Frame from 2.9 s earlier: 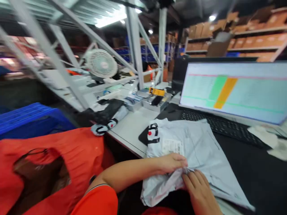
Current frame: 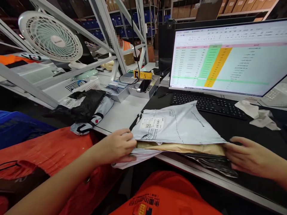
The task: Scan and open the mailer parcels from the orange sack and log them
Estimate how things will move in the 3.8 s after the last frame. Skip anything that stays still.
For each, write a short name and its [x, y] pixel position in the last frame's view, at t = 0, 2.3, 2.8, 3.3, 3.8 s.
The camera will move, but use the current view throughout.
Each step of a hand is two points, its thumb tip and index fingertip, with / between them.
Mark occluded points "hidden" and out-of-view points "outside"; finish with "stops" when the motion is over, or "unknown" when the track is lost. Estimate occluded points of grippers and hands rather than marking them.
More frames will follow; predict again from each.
light grey plastic mailer: [177, 131] [182, 125] [193, 172] stops
yellow padded envelope: [184, 148] hidden [156, 152] [155, 144] [151, 140]
left hand: [139, 158]/[130, 153] [136, 129]/[138, 132] [121, 130]/[125, 132] [173, 155]/[171, 141] [194, 153]/[189, 144]

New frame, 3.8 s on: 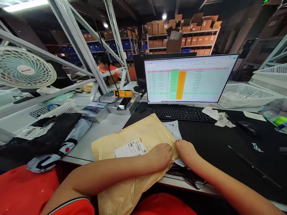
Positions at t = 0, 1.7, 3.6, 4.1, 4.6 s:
yellow padded envelope: [134, 160] [147, 159] [146, 152] [142, 165] [130, 184]
white and cream beauty pouch: hidden [181, 152] hidden hidden [156, 158]
left hand: [175, 164]/[170, 155] [194, 198]/[174, 165] [108, 140]/[107, 145] [128, 134]/[134, 139] [125, 124]/[141, 135]

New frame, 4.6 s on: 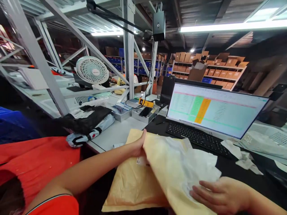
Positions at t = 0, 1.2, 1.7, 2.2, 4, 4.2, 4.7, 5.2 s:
white and cream beauty pouch: [175, 170] [149, 143] [147, 148] [144, 149] [145, 150] [145, 153] [145, 156] [164, 152]
white and cream beauty pouch: [204, 167] [200, 177] stops
left hand: [150, 129]/[159, 144] [136, 133]/[131, 129] [130, 139]/[128, 135] [130, 142]/[128, 135] [130, 140]/[124, 137] [130, 136]/[123, 132] [146, 131]/[144, 128] [162, 125]/[159, 128]

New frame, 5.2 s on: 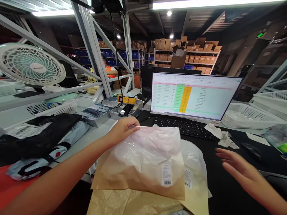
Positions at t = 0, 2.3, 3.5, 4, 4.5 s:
white and cream beauty pouch: [143, 161] [168, 141] [169, 160] [170, 160] [167, 157]
black bra: hidden hidden [159, 165] [156, 170] [151, 170]
left hand: [140, 127]/[138, 130] [159, 135]/[147, 138] [147, 146]/[143, 153] [147, 151]/[144, 157] [147, 148]/[144, 151]
right hand: [222, 163]/[217, 151] [179, 153]/[173, 156] [179, 174]/[171, 171] [166, 181]/[158, 168] [152, 155]/[145, 155]

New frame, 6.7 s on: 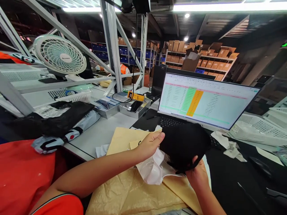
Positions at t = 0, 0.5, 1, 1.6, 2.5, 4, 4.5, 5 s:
white and cream beauty pouch: [152, 162] [155, 165] [171, 146] [172, 151] [177, 144] [157, 139] [172, 145] [181, 155]
black bra: [186, 145] [186, 147] [201, 186] [196, 194] hidden [143, 134] [162, 146] [174, 159]
left hand: [167, 133]/[156, 144] [171, 143]/[169, 144] [172, 178]/[166, 178] [180, 212]/[180, 191] [153, 146]/[161, 144] [176, 161]/[175, 143] [155, 150]/[159, 134] [148, 165]/[151, 162]

